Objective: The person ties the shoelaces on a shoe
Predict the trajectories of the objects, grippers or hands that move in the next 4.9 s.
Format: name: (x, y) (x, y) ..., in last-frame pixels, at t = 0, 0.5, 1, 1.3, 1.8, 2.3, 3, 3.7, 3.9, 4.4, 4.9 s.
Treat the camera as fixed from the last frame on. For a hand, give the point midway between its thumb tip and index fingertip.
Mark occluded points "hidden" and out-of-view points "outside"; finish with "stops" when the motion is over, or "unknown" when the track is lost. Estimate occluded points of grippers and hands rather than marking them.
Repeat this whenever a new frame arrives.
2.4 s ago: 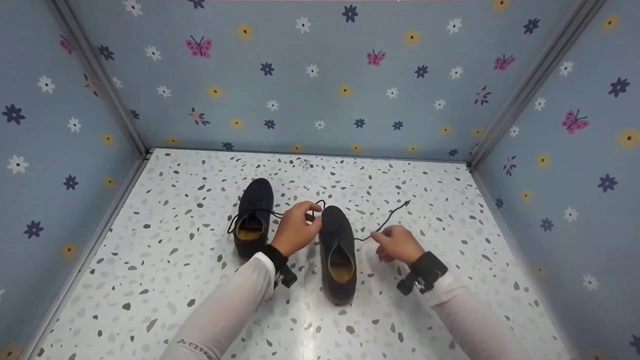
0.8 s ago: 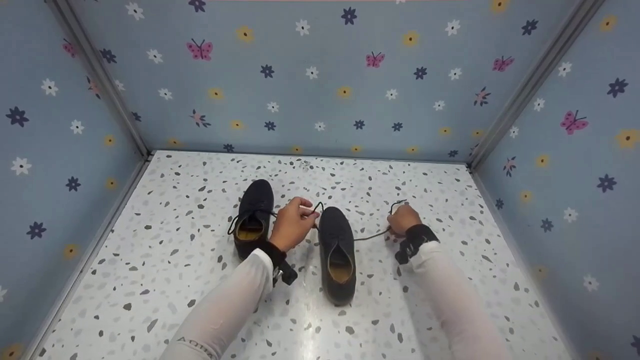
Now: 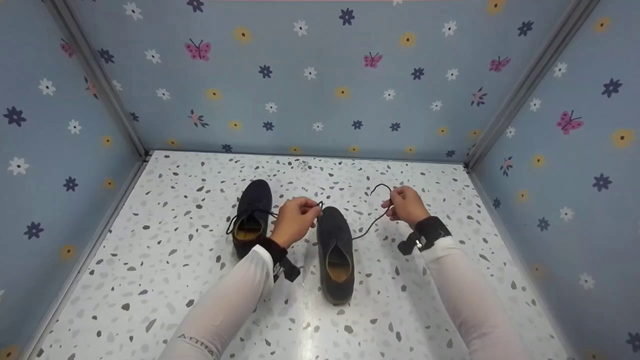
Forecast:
black shoelace: (354, 238) (355, 237) (356, 229) (356, 220) (353, 213) (353, 213) (350, 217) stops
left hand: (313, 204) (322, 202) (336, 204) (341, 207) (344, 211) (348, 219) (341, 218) (334, 214) stops
right hand: (384, 190) (378, 183) (373, 177) (368, 174) (357, 165) (342, 163) (338, 176) (356, 186) (360, 194) (354, 210) (346, 218)

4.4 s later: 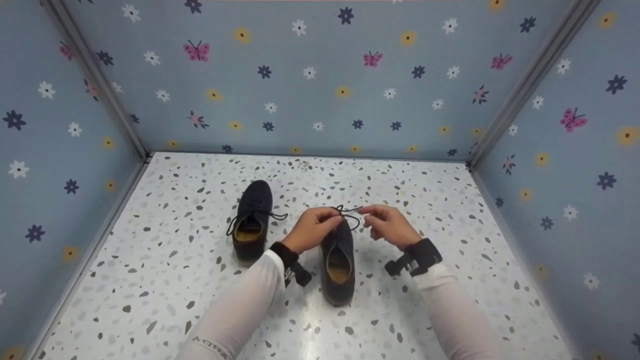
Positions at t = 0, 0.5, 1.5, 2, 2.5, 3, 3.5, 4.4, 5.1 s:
black shoelace: (349, 216) (347, 215) (349, 213) (347, 213) (341, 214) (336, 216) (334, 231) (333, 232) (330, 234)
left hand: (335, 214) (334, 214) (331, 209) (330, 209) (325, 210) (322, 213) (316, 224) (315, 232) (316, 233)
right hand: (354, 211) (347, 219) (355, 211) (352, 214) (338, 231) (332, 236) (334, 234) (334, 223) (328, 229)

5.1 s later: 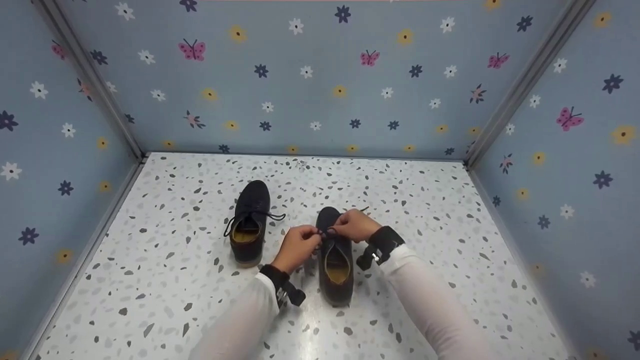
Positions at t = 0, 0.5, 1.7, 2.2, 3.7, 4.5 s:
black shoelace: (328, 234) (327, 234) (333, 230) (335, 224) (336, 224) (337, 232)
left hand: (314, 233) (312, 233) (314, 226) (314, 217) (304, 205) (303, 207)
right hand: (326, 229) (326, 230) (336, 208) (345, 199) (360, 190) (377, 190)

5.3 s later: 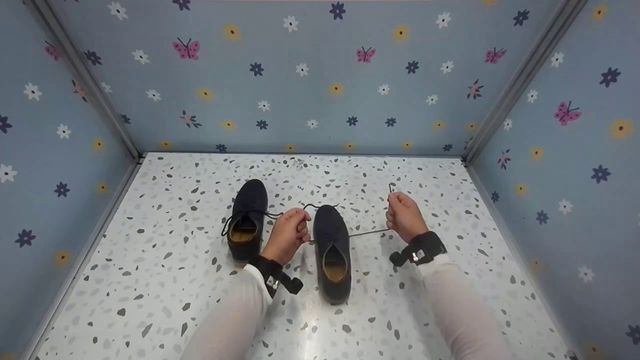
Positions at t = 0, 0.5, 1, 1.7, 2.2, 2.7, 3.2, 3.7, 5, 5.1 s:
black shoelace: (335, 237) (335, 241) (335, 244) (335, 245) (335, 245) (335, 242) (335, 241) (334, 239) (307, 234) (307, 234)
left hand: (300, 211) (300, 219) (297, 224) (298, 226) (298, 226) (294, 225) (295, 226) (285, 225) (306, 248) (306, 248)
right hand: (382, 194) (380, 198) (384, 202) (382, 206) (377, 210) (374, 210) (373, 207) (374, 197) (290, 195) (294, 194)

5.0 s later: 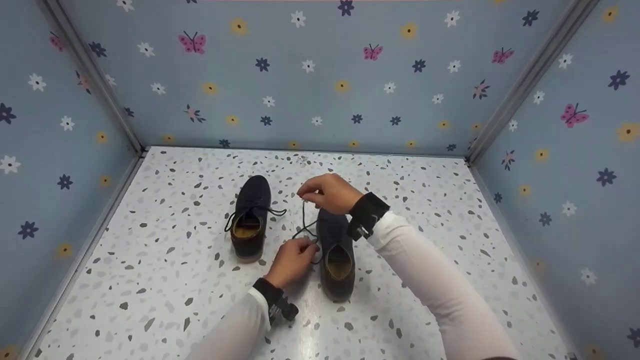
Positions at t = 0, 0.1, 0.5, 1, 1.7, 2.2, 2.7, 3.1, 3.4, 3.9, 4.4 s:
left hand: (310, 245) (310, 245) (309, 242) (299, 231) (294, 229) (296, 234) (290, 233) (294, 224) (300, 220) (307, 215) (307, 219)
right hand: (295, 192) (299, 191) (332, 185) (334, 212) (315, 249) (320, 240) (325, 236) (326, 235) stops

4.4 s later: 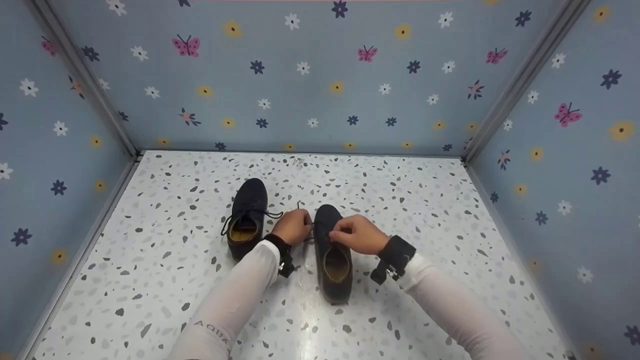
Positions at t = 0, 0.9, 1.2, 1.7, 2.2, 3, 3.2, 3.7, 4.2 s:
black shoelace: (313, 234) (321, 233) (327, 236) (331, 235) stops
left hand: (304, 222) (305, 226) (315, 234) (331, 246) (337, 252) (314, 234) (314, 224) (323, 221) (317, 224)
right hand: (326, 234) (330, 218) (330, 215) (332, 215) (332, 215) (330, 215) (329, 215) (328, 215) (335, 215)

